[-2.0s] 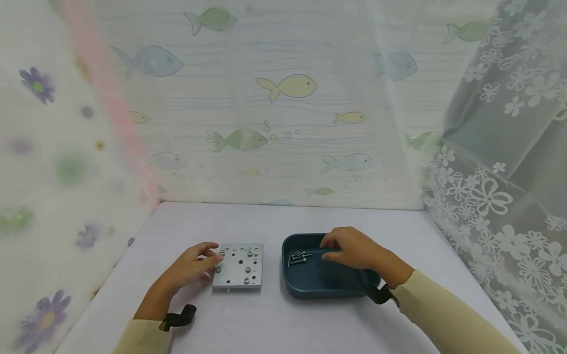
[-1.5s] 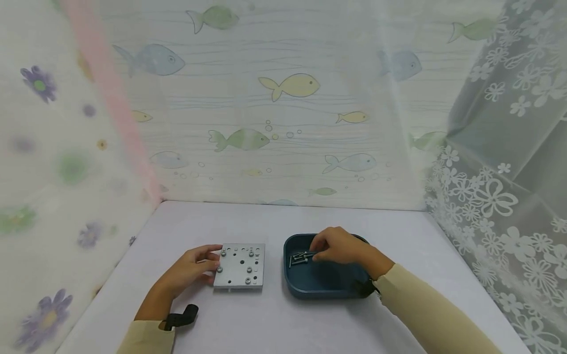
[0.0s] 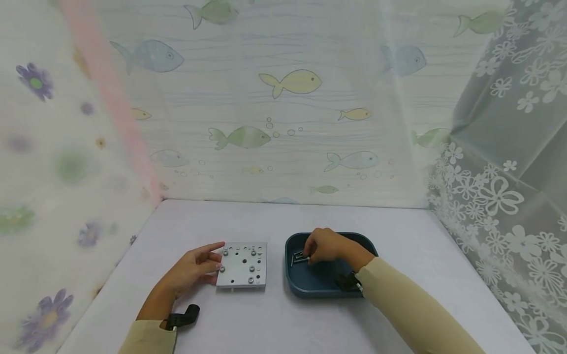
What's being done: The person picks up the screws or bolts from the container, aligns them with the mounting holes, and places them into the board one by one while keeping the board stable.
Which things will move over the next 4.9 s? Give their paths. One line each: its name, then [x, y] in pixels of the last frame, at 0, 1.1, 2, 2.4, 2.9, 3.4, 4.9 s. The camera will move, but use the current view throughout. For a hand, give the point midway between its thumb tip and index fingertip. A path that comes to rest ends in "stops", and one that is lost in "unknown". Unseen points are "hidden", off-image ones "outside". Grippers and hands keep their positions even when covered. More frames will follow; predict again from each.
silver bolt: [302, 259] [302, 257] [300, 252] [294, 248] [283, 250] [268, 261] [258, 272]
right hand: [304, 260] [307, 258] [303, 248] [296, 242] [284, 244] [268, 257] [256, 268]

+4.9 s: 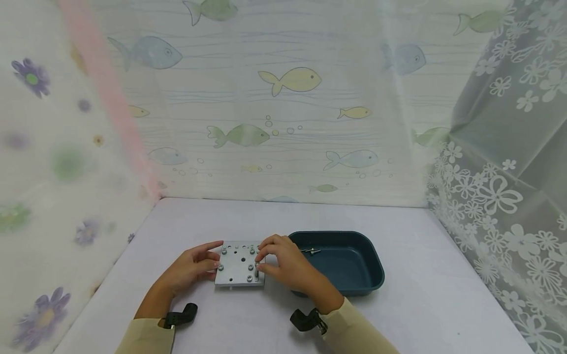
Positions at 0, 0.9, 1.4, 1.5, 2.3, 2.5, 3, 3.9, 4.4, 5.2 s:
right hand: [255, 266] [254, 271] [254, 274] [254, 274] [254, 270] [256, 265] [271, 250] [298, 241] [308, 246] [312, 255]

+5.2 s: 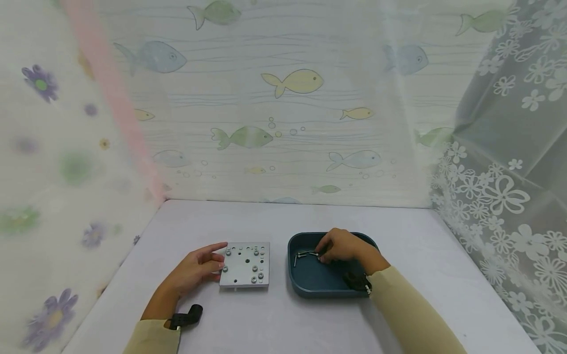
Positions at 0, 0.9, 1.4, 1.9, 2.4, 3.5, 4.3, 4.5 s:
silver bolt: [318, 254] [317, 255] [315, 257] [316, 255] [315, 252] [302, 242] [281, 241] [274, 242]
right hand: [316, 256] [315, 259] [313, 259] [313, 258] [312, 253] [299, 244] [278, 243] [272, 243]

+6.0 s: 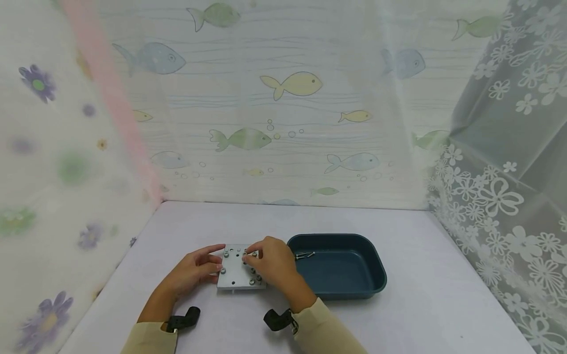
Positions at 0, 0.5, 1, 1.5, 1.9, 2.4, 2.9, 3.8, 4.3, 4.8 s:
right hand: [242, 255] [241, 257] [243, 260] [243, 262] [243, 262] [244, 258] [248, 252] [276, 245] [289, 244] [296, 249]

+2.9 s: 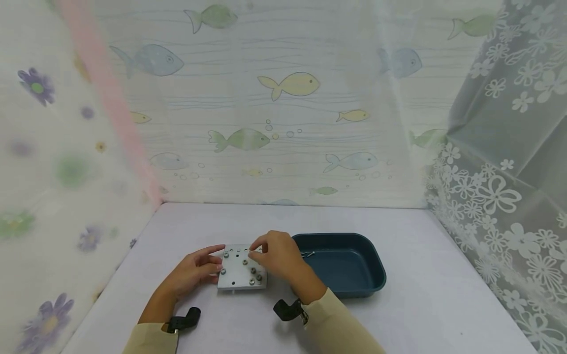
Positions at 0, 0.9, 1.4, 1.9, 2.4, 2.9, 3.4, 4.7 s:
right hand: [247, 252] [275, 245] [288, 244] [296, 249] [294, 257] [294, 260] [296, 261] [291, 247]

